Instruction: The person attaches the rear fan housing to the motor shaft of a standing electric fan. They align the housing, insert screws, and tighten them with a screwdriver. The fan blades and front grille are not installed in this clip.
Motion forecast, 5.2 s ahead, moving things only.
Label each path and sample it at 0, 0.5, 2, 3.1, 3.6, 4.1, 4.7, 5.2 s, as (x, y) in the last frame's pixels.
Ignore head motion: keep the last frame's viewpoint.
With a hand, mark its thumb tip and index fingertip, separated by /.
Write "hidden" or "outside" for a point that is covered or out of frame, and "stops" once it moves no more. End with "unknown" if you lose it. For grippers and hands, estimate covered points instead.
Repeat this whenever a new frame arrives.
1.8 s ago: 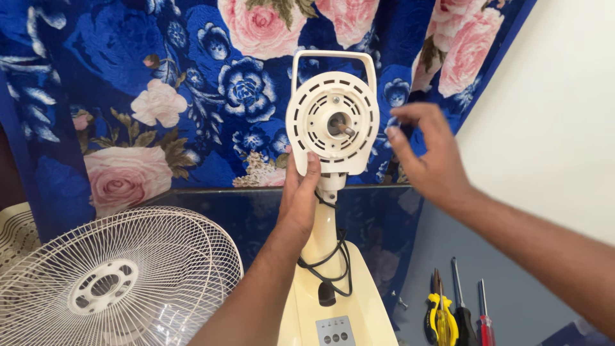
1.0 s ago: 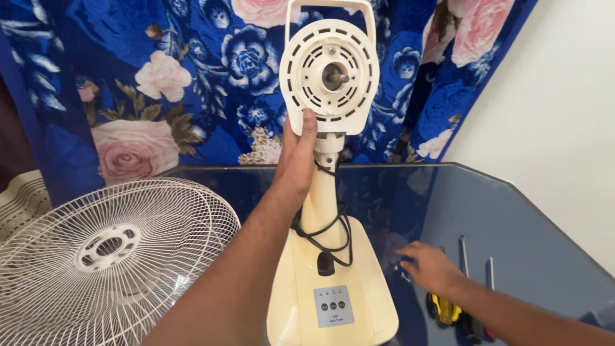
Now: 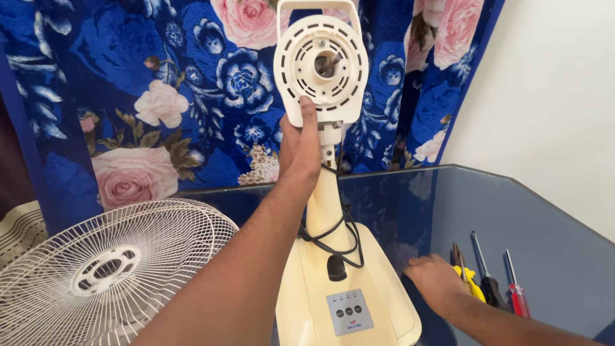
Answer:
cream round slotted fan housing with handle: (322, 67) (319, 66) (323, 94) (311, 64) (307, 61) (315, 64) (321, 66) (324, 86)
small silver screw: hidden hidden hidden hidden hidden (326, 83) (325, 91) (326, 108)
left hand: (306, 99)/(297, 111) (334, 119)/(298, 115) (271, 98)/(314, 96) (266, 92)/(310, 81) (300, 92)/(321, 99) (309, 90)/(323, 97) (312, 103)/(322, 106) (316, 121)/(326, 125)
right hand: (425, 283)/(414, 279) (377, 184)/(374, 180) (360, 92)/(354, 88) (338, 78)/(338, 70) (340, 81)/(343, 70) (330, 87)/(333, 80) (327, 93)/(326, 92) (328, 110)/(327, 107)

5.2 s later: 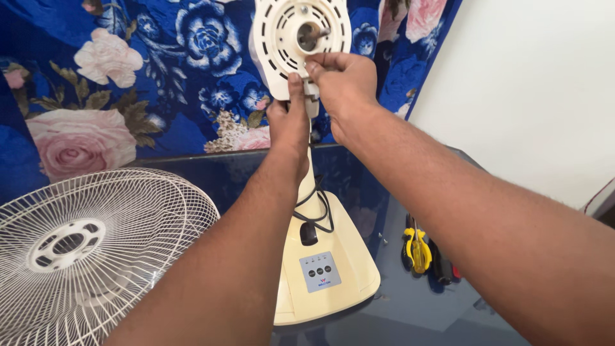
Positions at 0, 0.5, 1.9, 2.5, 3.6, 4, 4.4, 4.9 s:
cream round slotted fan housing with handle: (303, 37) (302, 50) (305, 58) stops
small silver screw: (306, 62) (305, 75) hidden hidden hidden hidden hidden hidden
left hand: (294, 77)/(302, 83) (292, 87)/(301, 100) (294, 92)/(302, 104) (293, 91)/(301, 101) (291, 90)/(300, 99) stops
right hand: (308, 65)/(307, 63) (308, 78)/(311, 84) (303, 66)/(312, 78) (302, 85)/(310, 87) (299, 83)/(309, 84) (296, 84)/(303, 89) (296, 82)/(307, 91) (295, 91)/(311, 83)

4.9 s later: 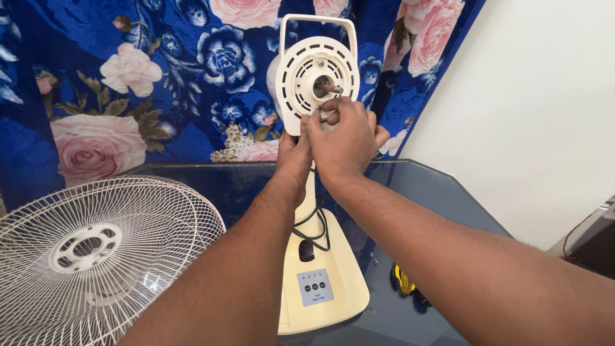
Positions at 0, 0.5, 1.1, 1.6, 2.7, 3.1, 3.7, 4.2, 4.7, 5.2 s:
right hand: (310, 119)/(325, 113) (312, 110)/(322, 117) (315, 120)/(331, 111) (311, 115)/(324, 113) (316, 111)/(325, 113) (318, 108)/(324, 117) (316, 117)/(324, 113) (314, 108)/(322, 117) (315, 124)/(328, 113) (315, 111)/(325, 116)

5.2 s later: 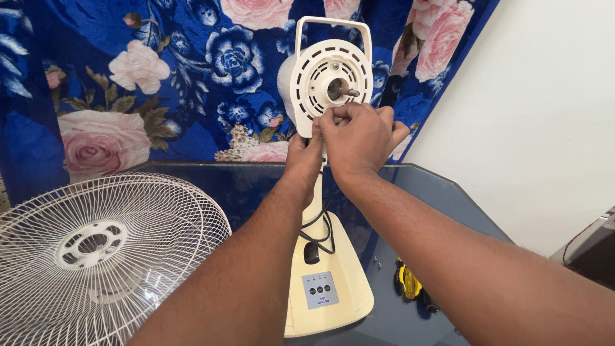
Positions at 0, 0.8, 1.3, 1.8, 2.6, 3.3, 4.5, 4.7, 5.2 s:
small silver screw: (331, 111) (333, 112) (343, 106) (352, 101) (352, 101) (352, 101) (352, 101) (352, 101) (339, 113)
red-handled screwdriver: hidden hidden hidden hidden (419, 229) (372, 226) (374, 183) (374, 169) (370, 164)
left hand: (317, 119)/(318, 129) (318, 119)/(324, 125) (318, 121)/(323, 125) (325, 134)/(316, 127) (372, 214)/(364, 222) (366, 211)/(369, 224) (357, 123)/(363, 131) (354, 117)/(359, 126) (344, 117)/(348, 120)
right hand: (325, 113)/(334, 118) (327, 118)/(335, 114) (324, 115)/(335, 118) (338, 126)/(348, 124) (417, 236)/(415, 238) (367, 234)/(380, 228) (375, 185)/(370, 174) (376, 172)/(361, 163) (367, 170)/(370, 153)

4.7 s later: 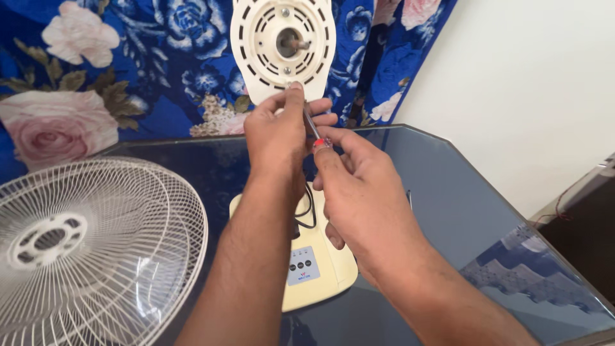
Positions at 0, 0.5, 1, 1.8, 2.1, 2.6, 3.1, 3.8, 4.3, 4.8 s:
small silver screw: (287, 70) (275, 82) (279, 89) stops
red-handled screwdriver: (321, 145) (317, 139) (317, 145) (319, 126) (322, 132) (322, 136) (315, 134) (318, 136) (314, 132) (312, 129)
left hand: (296, 86)/(305, 96) (284, 87)/(292, 91) (287, 96)/(295, 100) (281, 93)/(300, 92) (283, 90)/(296, 89) (287, 96)/(299, 96) (286, 94)/(298, 93) (289, 93)/(299, 93) (285, 90)/(296, 91) (286, 91)/(294, 90)
right hand: (321, 148)/(307, 139) (311, 147)/(317, 126) (310, 162)/(311, 129) (323, 130)/(321, 125) (340, 126)/(332, 141) (338, 128)/(335, 132) (311, 145)/(320, 128) (351, 132)/(327, 143) (310, 158)/(324, 121) (313, 136)/(313, 138)

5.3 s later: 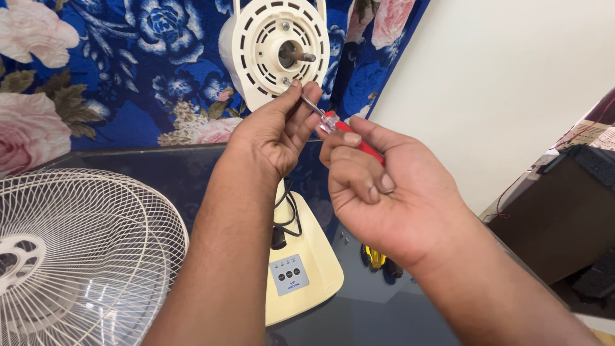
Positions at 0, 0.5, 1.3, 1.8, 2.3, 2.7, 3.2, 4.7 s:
right hand: (357, 119)/(339, 130) (325, 137)/(344, 107) (345, 123)/(336, 143) (360, 113)/(324, 134) (332, 132)/(330, 125) (346, 128)/(323, 137) (357, 117)/(342, 130) (323, 154)/(341, 121)

